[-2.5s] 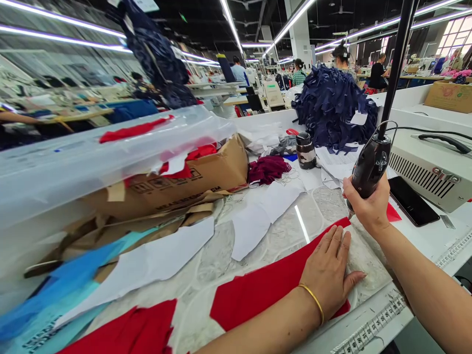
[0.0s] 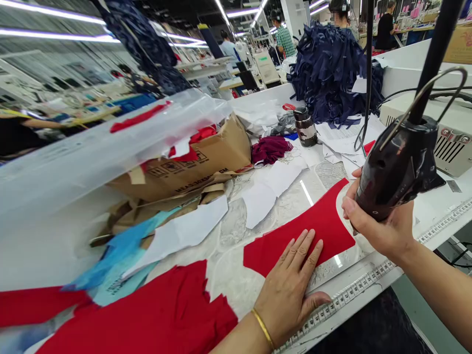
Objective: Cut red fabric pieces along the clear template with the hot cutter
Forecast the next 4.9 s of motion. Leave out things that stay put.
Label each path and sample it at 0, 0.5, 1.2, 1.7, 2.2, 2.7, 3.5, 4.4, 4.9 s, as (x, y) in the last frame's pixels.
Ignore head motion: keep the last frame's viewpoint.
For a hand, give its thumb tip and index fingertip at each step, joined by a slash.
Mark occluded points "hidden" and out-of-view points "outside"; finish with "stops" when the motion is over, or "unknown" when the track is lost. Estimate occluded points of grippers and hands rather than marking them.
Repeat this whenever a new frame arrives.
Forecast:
black hot cutter: (395, 169) (396, 178) (388, 190) (284, 262) (255, 271) (270, 270) (314, 242) (385, 208) (353, 208)
single red fabric piece: (307, 239) (305, 234) (293, 245) stops
right hand: (339, 198)/(361, 187) (336, 209)/(354, 196) (335, 209)/(349, 197) (236, 282)/(254, 253) (218, 290)/(235, 253) (246, 268)/(258, 243) (281, 247)/(299, 224) (330, 217)/(346, 207) (304, 224)/(331, 216)

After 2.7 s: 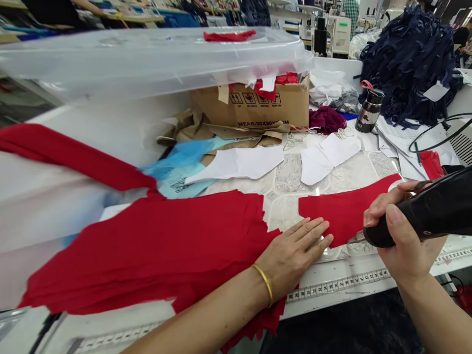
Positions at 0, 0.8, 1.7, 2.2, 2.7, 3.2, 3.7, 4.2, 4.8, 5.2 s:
black hot cutter: (426, 209) (470, 201) outside outside outside (456, 201) (425, 190) (354, 141) (337, 138) (342, 153)
single red fabric piece: (345, 211) (345, 211) (345, 211) (345, 211) (345, 211) (354, 213) (342, 216) (355, 215) (346, 218) (346, 218)
left hand: (311, 246)/(332, 238) (301, 246)/(330, 239) (294, 241)/(337, 239) unknown
right hand: (380, 204)/(401, 188) (416, 198)/(433, 187) (439, 194)/(453, 192) (431, 189)/(447, 193) (423, 198)/(434, 200) (409, 197)/(409, 210) (381, 182)/(393, 175) (314, 147)/(329, 146) (297, 144)/(314, 145) (296, 161)/(312, 154)

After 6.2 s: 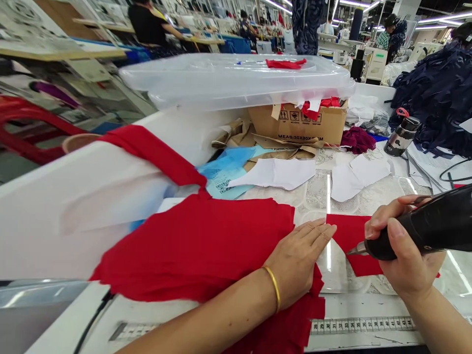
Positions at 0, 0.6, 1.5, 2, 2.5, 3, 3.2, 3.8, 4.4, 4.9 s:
left hand: (306, 257)/(336, 230) (345, 311)/(359, 279) (352, 278)/(361, 257) (347, 280)/(360, 259) (365, 279)/(380, 258) (377, 254)/(379, 234) (377, 255)/(378, 234) (378, 254)/(384, 238) (371, 269)/(385, 252) (407, 251)/(410, 235)
right hand: (383, 217)/(399, 202) (399, 195)/(415, 186) (397, 174)/(407, 171) (407, 177)/(419, 176) (427, 177)/(437, 175) (428, 176)/(442, 174) (424, 177)/(437, 173) (440, 174)/(451, 174) (454, 172)/(467, 176) (451, 171)/(466, 173)

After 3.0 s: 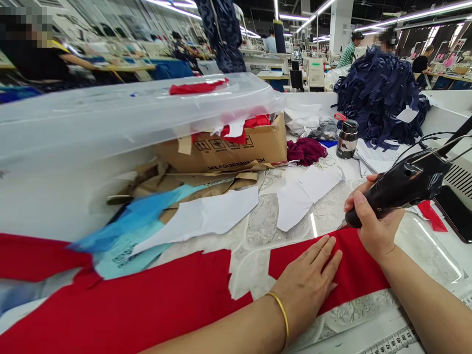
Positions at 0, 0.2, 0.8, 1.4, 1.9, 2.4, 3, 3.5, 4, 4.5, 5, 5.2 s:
black hot cutter: (400, 187) (392, 188) (408, 179) (442, 171) (446, 168) (435, 167) (443, 162) (448, 159) outside hidden hidden hidden
single red fabric piece: (343, 265) (343, 265) (343, 265) (343, 265) (343, 265) (343, 265) (343, 265) (343, 265) (335, 263) (317, 349) (211, 329) (87, 276)
left hand: (338, 279)/(340, 253) (339, 280)/(338, 253) (339, 279)/(344, 257) (334, 300)/(347, 273) (371, 262)/(373, 241) (372, 263)/(374, 243) (371, 262)/(375, 244) (367, 263)/(376, 245) (301, 244)/(298, 245) outside outside unknown
right hand: (351, 192)/(366, 185) (348, 193)/(362, 185) (367, 183)/(379, 179) (380, 177)/(395, 177) (381, 174)/(397, 172) (377, 175)/(388, 176) unknown

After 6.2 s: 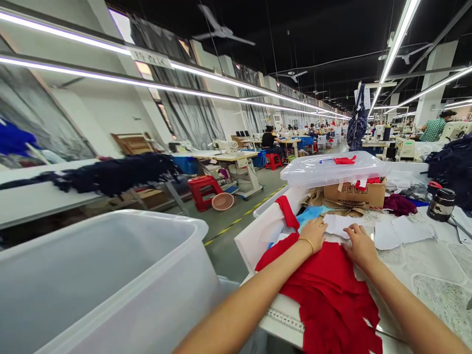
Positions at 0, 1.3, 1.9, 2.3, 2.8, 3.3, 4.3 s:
stack of red fabric pieces: (328, 290) (333, 304) (331, 293) (331, 298) (330, 297) (329, 290) (323, 267)
long white paper pattern: (337, 225) (314, 251) (307, 254) (311, 258) (310, 257) (311, 258) (309, 245)
left hand: (329, 235)/(329, 226) (313, 279)/(316, 251) (296, 305)/(308, 259) (290, 297)/(309, 261) (290, 272)/(309, 262) (290, 285)/(310, 262) (318, 270)/(319, 248)
right hand: (345, 241)/(342, 232) (340, 246)/(333, 237) (300, 332)/(310, 268) (337, 311)/(323, 271) (329, 310)/(324, 270) (339, 303)/(324, 271) (344, 266)/(326, 252)

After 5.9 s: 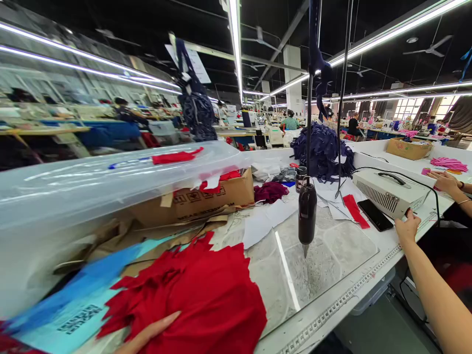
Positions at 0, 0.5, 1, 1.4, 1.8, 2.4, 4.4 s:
stack of red fabric pieces: hidden (207, 333) (194, 349) (206, 335) (211, 338) (203, 340) outside
wide white paper pattern: (267, 220) (267, 220) (267, 220) (267, 221) (266, 226) (261, 239) (289, 223)
right hand: (393, 212)/(402, 207) (345, 255)/(344, 243) (185, 333)/(199, 298) (268, 242)/(258, 238) (273, 229)/(266, 233) (283, 240)/(277, 246) (300, 237)/(292, 232)

